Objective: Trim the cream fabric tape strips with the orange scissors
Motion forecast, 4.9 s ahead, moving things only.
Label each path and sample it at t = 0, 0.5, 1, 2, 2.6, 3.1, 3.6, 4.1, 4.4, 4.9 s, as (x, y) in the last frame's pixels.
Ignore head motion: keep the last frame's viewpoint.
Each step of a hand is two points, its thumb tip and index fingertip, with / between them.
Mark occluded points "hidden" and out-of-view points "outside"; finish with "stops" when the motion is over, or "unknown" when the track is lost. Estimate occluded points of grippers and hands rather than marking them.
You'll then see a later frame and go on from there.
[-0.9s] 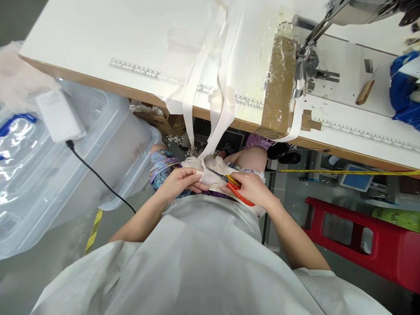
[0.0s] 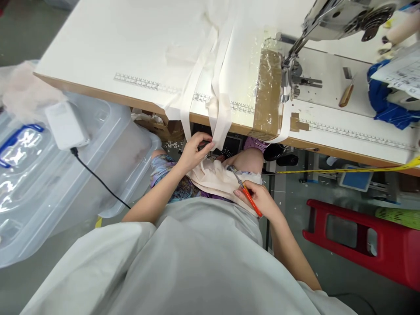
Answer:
orange-handled scissors: (245, 192) (245, 190) (241, 188) (233, 184) (231, 185) (228, 185) (232, 179) (227, 174) stops
cream fabric tape strip: (222, 88) (177, 102) (187, 113) (193, 116) (194, 116) (195, 116) (195, 119) (195, 119) stops
left hand: (213, 142)/(212, 143) (163, 168)/(164, 166) (213, 174)/(210, 179) (210, 167)/(207, 175) (210, 169)/(207, 176) (211, 171)/(207, 179) (214, 172)/(210, 178) (214, 171)/(209, 176) (211, 168)/(208, 173) (210, 168)/(209, 172)

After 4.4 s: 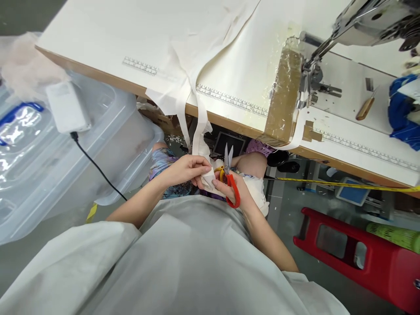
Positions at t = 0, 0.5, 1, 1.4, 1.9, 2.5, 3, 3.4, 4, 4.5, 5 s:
orange-handled scissors: (229, 176) (231, 174) (236, 180) (286, 201) (325, 246) (237, 191) (229, 187) (227, 185) (222, 184) (239, 187) (251, 193)
cream fabric tape strip: (201, 114) (202, 114) (201, 117) (209, 154) (251, 200) (221, 184) (212, 183) (211, 183) (207, 183) (213, 176) (224, 181)
cream fabric tape strip: (215, 39) (215, 39) (215, 39) outside (250, 44) (218, 83) (215, 91) (215, 92) (217, 95) (217, 82) (219, 85)
left hand: (215, 169)/(211, 173) (214, 169)/(211, 173) (215, 149)/(214, 148) (240, 38)/(239, 33) (212, 151)/(210, 156) (206, 175)/(204, 180) (203, 174)/(200, 181) (203, 173)/(201, 180) (202, 174)/(196, 182) (202, 169)/(205, 166) (205, 159)/(205, 164)
right hand: (211, 181)/(215, 180) (213, 177)/(214, 175) (219, 177)/(223, 178) (265, 193)/(260, 192) (299, 233)/(307, 239) (225, 199)/(240, 199) (215, 193)/(235, 192) (214, 189)/(234, 190) (209, 186)/(228, 188) (226, 189)/(242, 191) (235, 194)/(244, 198)

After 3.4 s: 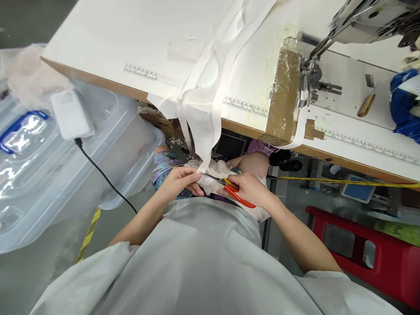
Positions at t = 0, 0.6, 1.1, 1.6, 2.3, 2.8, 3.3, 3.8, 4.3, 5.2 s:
orange-handled scissors: (230, 186) (225, 185) (242, 188) (254, 193) (251, 194) (243, 193) (242, 193) (239, 190) (243, 189) (238, 192)
cream fabric tape strip: (214, 185) (210, 184) (216, 177) (226, 182) hidden hidden hidden hidden hidden hidden
cream fabric tape strip: (215, 94) (217, 97) (216, 85) (219, 87) (223, 173) (226, 175) (226, 176) (226, 176) (228, 173) (225, 179)
left hand: (206, 174)/(204, 181) (205, 176)/(199, 184) (205, 171)/(207, 167) (207, 161)/(207, 166) (237, 174)/(227, 178) (228, 170)/(219, 177) (228, 170)/(218, 177) (228, 172)/(218, 179) (229, 172)/(220, 179) (227, 175)/(218, 181)
right hand: (217, 190)/(237, 191) (212, 188)/(231, 189) (229, 190)/(245, 192) (238, 195)/(247, 198) (237, 200)/(250, 203) (231, 195)/(247, 200) (230, 194)/(248, 200) (228, 190)/(243, 196) (230, 191)/(243, 198) (225, 194)/(245, 199)

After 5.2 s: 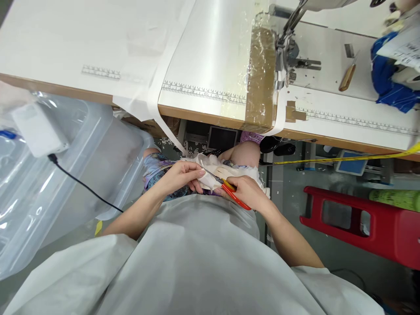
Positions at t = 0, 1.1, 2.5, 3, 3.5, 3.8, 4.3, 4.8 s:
orange-handled scissors: (227, 186) (326, 235) (232, 187) (229, 185) (228, 184) (227, 185) (226, 184) (223, 185)
cream fabric tape strip: (207, 177) (225, 180) (207, 181) (205, 180) (204, 180) (204, 181) (203, 183) (202, 185)
left hand: (211, 171)/(205, 179) (174, 162)/(179, 157) (206, 171)/(202, 176) (203, 170)/(199, 176) (204, 171)/(198, 175) (204, 172)/(199, 175) (203, 172)/(197, 178) (202, 174)/(195, 179)
right hand: (214, 190)/(235, 193) (313, 220)/(311, 224) (219, 193)/(236, 192) (214, 189)/(235, 189) (216, 187)/(233, 188) (215, 187)/(232, 189) (216, 187)/(230, 187) (213, 185)/(228, 187)

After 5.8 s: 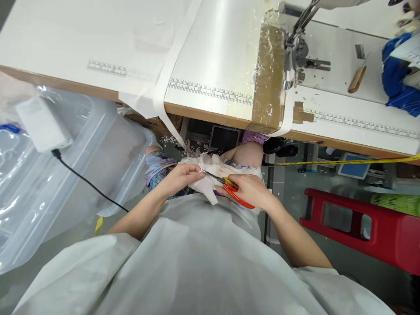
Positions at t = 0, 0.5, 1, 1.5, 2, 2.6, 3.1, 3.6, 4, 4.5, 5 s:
orange-handled scissors: (230, 186) (230, 173) (224, 176) (224, 178) (213, 186) (213, 187) (218, 187) (218, 184) (219, 185) (218, 183) (222, 183)
cream fabric tape strip: (206, 186) (206, 181) (202, 184) (202, 179) (191, 181) (194, 180) (194, 181) (195, 181) (195, 181) (197, 183) (200, 182)
left hand: (209, 174)/(202, 179) (209, 175)/(211, 170) (208, 179)/(206, 178) (205, 173)/(203, 175) (192, 177)/(196, 173) (193, 174)/(193, 173) (195, 172)/(193, 174) (197, 172)/(195, 175) (198, 173)/(195, 176) (200, 174)/(195, 177) (202, 174)/(197, 178)
right hand: (218, 188)/(234, 191) (214, 179)/(217, 175) (208, 180)/(212, 179) (209, 183)/(213, 183) (201, 189)/(209, 194) (202, 190)/(211, 196) (206, 189)/(222, 191) (210, 184)/(225, 188) (209, 185)/(224, 190) (209, 184)/(222, 186) (210, 185)/(222, 192)

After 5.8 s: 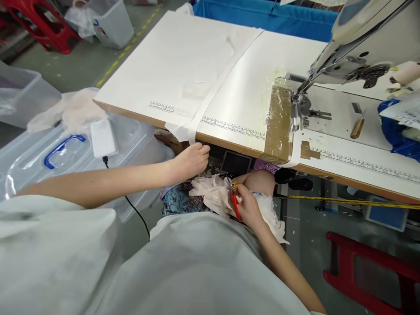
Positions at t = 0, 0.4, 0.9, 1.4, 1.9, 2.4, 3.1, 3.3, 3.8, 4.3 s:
orange-handled scissors: (234, 196) (236, 193) (247, 186) (249, 217) (241, 212) (238, 216) (232, 216) (232, 216) (257, 193) (298, 175)
cream fabric tape strip: (210, 92) (221, 87) (236, 110) (241, 116) (243, 119) (241, 125) (239, 128) (239, 129) (249, 121) (257, 107)
left hand: (201, 160)/(199, 166) (189, 160)/(193, 167) (214, 196)/(203, 203) (230, 188)/(221, 192) (234, 192)/(221, 194) (233, 194)/(218, 195) (231, 194)/(217, 196) (231, 195)/(218, 198) (241, 184)/(233, 188) (271, 168)/(250, 172)
right hand: (231, 193)/(233, 196) (222, 190)/(223, 182) (240, 186)/(250, 188) (243, 215)/(239, 231) (231, 213)/(240, 221) (228, 214)/(237, 225) (222, 214)/(233, 225) (221, 213)/(231, 223) (240, 195)/(240, 184) (276, 174)/(275, 175)

